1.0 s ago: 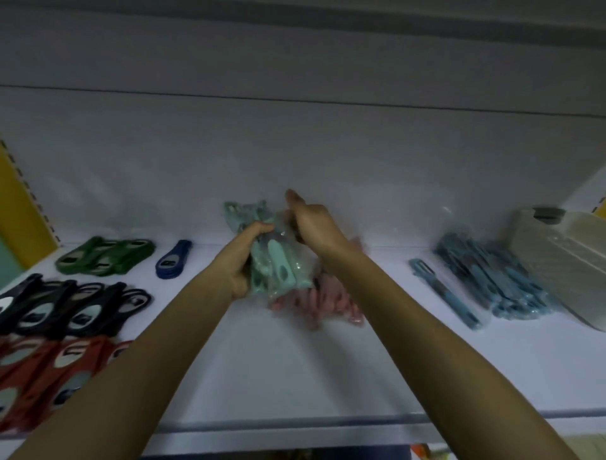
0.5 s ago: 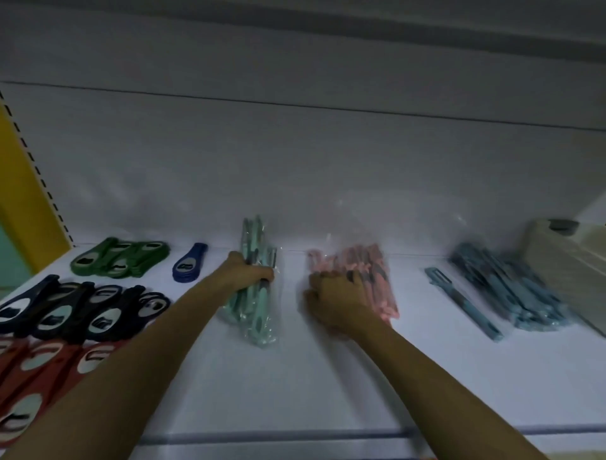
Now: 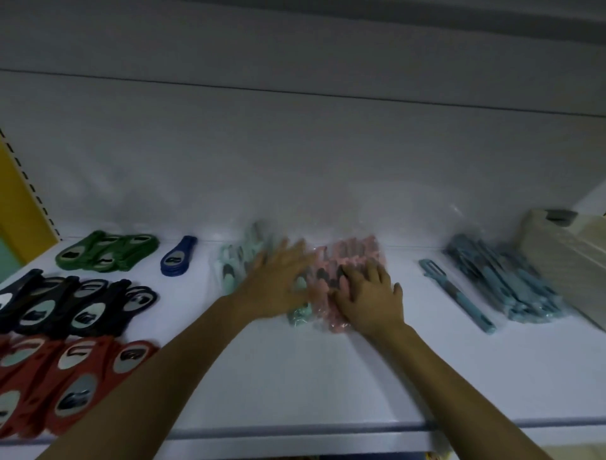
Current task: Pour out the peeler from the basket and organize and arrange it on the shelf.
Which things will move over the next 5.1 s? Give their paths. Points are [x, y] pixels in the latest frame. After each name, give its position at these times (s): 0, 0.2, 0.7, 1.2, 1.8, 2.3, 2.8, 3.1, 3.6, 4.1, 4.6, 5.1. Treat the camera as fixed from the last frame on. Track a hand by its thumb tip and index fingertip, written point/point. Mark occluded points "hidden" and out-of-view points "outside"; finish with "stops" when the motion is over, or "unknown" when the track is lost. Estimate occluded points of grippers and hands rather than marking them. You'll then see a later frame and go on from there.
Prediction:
bunch of wrapped mint green peelers: [258, 273] [260, 272] [243, 266] [232, 274] stops
bunch of wrapped pink peelers: [348, 277] [349, 270] [349, 275] [354, 275] [371, 269] [376, 275] [375, 275] [374, 275] [373, 274] [371, 274] [371, 275] [365, 281]
single wrapped blue peeler: [457, 295] [457, 295] [457, 295] [457, 295] [457, 295] [452, 278] [445, 274] [443, 280] stops
bunch of wrapped blue peelers: [504, 279] [504, 279] [504, 279] [504, 279] [504, 279] [504, 279] [503, 276] [494, 275] [492, 275] [487, 277] [481, 278] [500, 275]
left hand: [325, 289]/[315, 248] [304, 319]/[302, 270] [271, 300]/[271, 259] [373, 333]/[352, 267] [405, 323]/[386, 269] [409, 322]/[388, 281] [409, 317]/[376, 273] [408, 319]/[377, 272] [418, 316]/[377, 272] [422, 314]/[380, 276] [433, 316]/[398, 283] [515, 325]/[495, 286]
right hand: [333, 287]/[344, 267] [314, 277]/[317, 251] [300, 283]/[301, 275] [389, 279]/[392, 265] [389, 277]/[382, 270] [457, 282]/[452, 276] [464, 269]/[470, 269] [484, 271]/[514, 266] [484, 270]/[521, 266] [489, 273]/[505, 278] [537, 284]/[524, 279] [544, 292]/[529, 298]

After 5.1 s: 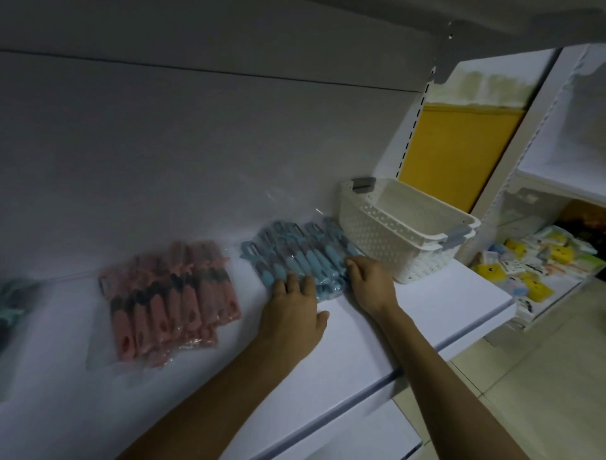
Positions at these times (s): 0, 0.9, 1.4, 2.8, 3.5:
bunch of wrapped blue peelers: [309, 256] [314, 254] [312, 254] [312, 256] [318, 267]
left hand: [326, 304]/[308, 269] [343, 287]/[341, 263] [336, 289]/[337, 263] [334, 297]/[310, 247] [152, 363]/[141, 324]
right hand: [351, 261]/[342, 270] [373, 266]/[373, 265] [351, 280]/[338, 257] [347, 282]/[338, 267] [206, 328]/[201, 310]

